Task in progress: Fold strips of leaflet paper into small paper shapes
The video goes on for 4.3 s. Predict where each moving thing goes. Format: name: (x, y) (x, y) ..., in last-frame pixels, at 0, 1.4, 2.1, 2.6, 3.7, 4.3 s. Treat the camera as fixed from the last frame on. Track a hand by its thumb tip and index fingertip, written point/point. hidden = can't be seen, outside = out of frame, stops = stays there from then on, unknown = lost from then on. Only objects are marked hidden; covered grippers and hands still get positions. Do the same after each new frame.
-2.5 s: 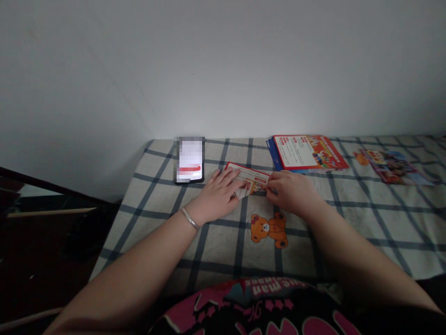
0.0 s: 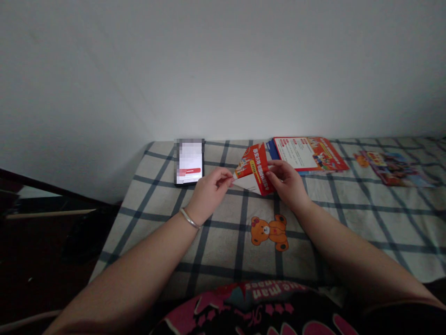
folded red printed leaflet: (254, 168) (247, 178) (247, 178) (252, 180) (250, 203) (251, 203)
left hand: (231, 180)/(231, 178) (234, 189)/(241, 188) (235, 192)/(241, 188) (242, 186)/(239, 175) (242, 187)/(247, 182) (242, 190)/(251, 184)
right hand: (267, 173)/(266, 166) (256, 193)/(251, 193) (256, 202)/(247, 198) (264, 178)/(261, 179) (255, 183)/(254, 179) (252, 183)/(254, 185)

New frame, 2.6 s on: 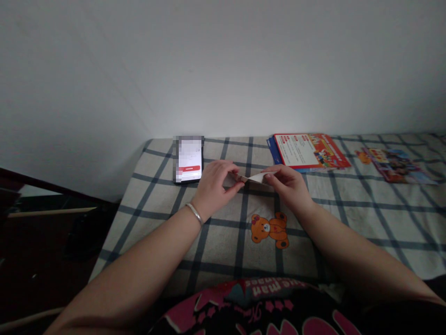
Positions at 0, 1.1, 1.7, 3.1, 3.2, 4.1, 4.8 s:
folded red printed leaflet: (252, 178) (250, 201) (250, 201) (251, 202) (251, 202) (249, 197) (250, 174)
left hand: (242, 184)/(239, 172) (241, 185)/(247, 179) (242, 188)/(251, 182) (246, 183)/(247, 186) (245, 183)/(246, 186) (239, 184)/(240, 187) (237, 182)/(240, 181)
right hand: (264, 176)/(261, 177) (255, 181)/(254, 177) (252, 180)/(254, 183) (251, 186)/(254, 185) (251, 186)/(254, 185) (255, 180)/(258, 182) (262, 188)/(261, 188)

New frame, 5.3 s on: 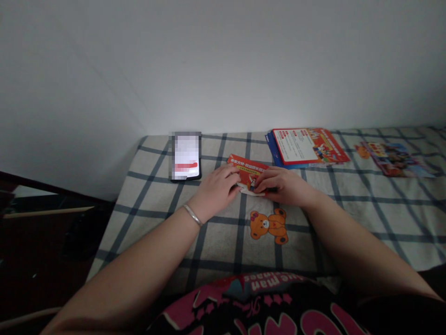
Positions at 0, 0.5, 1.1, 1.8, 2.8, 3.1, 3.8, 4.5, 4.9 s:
left hand: (239, 188)/(239, 184) (240, 190)/(240, 181) (239, 191)/(240, 182) (241, 190)/(244, 188) (239, 193)/(245, 192) (238, 193)/(244, 193) (229, 194)/(241, 197) (232, 195)/(242, 196) (229, 193)/(237, 198)
right hand: (261, 196)/(255, 197) (261, 195)/(260, 197) (250, 177)/(251, 179) (249, 175)/(251, 175) (249, 181)/(249, 177) stops

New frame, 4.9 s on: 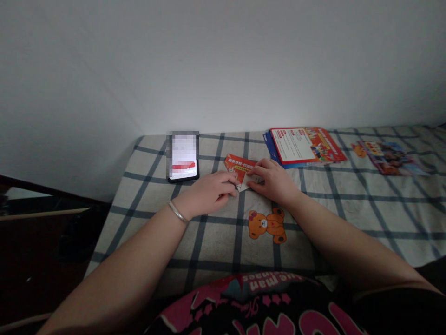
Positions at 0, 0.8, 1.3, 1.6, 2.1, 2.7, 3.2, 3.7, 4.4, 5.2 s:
left hand: (227, 193)/(235, 198) (244, 187)/(244, 184) (242, 187)/(245, 183) (241, 188)/(244, 184) (240, 188)/(244, 183) (238, 190)/(245, 183) (236, 190)/(244, 184) (239, 189)/(244, 182) (242, 191)/(244, 183) (231, 183)/(241, 177)
right hand: (249, 181)/(248, 176) (247, 182)/(249, 175) (263, 179)/(266, 177) (271, 176)/(272, 177) (252, 194)/(244, 193) (264, 187)/(259, 188) (269, 181)/(267, 182) (253, 193)/(244, 192) (275, 178)/(271, 181) (262, 177)/(255, 171)

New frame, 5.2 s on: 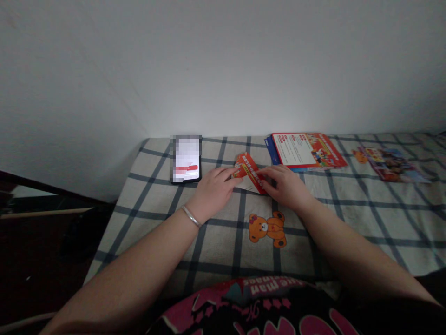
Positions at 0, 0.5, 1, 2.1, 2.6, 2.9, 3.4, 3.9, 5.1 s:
folded red printed leaflet: (249, 174) (245, 178) (241, 178) (244, 182) stops
left hand: (233, 186)/(242, 181) (231, 185)/(235, 181) (246, 201)/(239, 175) (239, 196)/(242, 176) (241, 198)/(240, 187) (241, 196)/(237, 191) (238, 198)/(237, 190) (239, 197)/(237, 191) (239, 183)/(234, 185)
right hand: (263, 181)/(256, 175) (266, 180)/(255, 172) (261, 190)/(250, 185) (257, 190)/(251, 180) (255, 192)/(256, 192) (255, 193)/(258, 194) (255, 194)/(258, 194) (254, 196)/(254, 193) (253, 181)/(251, 181)

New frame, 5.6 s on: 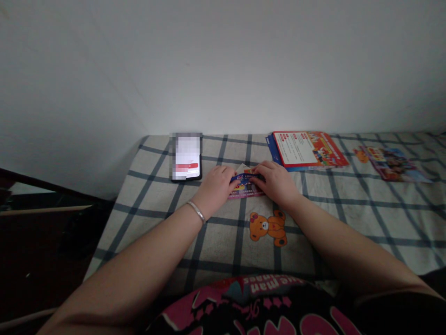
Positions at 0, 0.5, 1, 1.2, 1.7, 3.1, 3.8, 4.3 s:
left hand: (239, 180)/(235, 179) (236, 182)/(240, 177) (240, 192)/(249, 185) (240, 193)/(247, 185) (240, 194)/(245, 188) (219, 187)/(215, 190) (239, 193)/(242, 173) (234, 187)/(240, 168)
right hand: (251, 179)/(253, 177) (251, 178)/(254, 177) (256, 174)/(253, 172) (259, 178)/(254, 177) (259, 187)/(250, 187) (280, 183)/(271, 184) (262, 182)/(262, 170) (260, 182)/(259, 174)

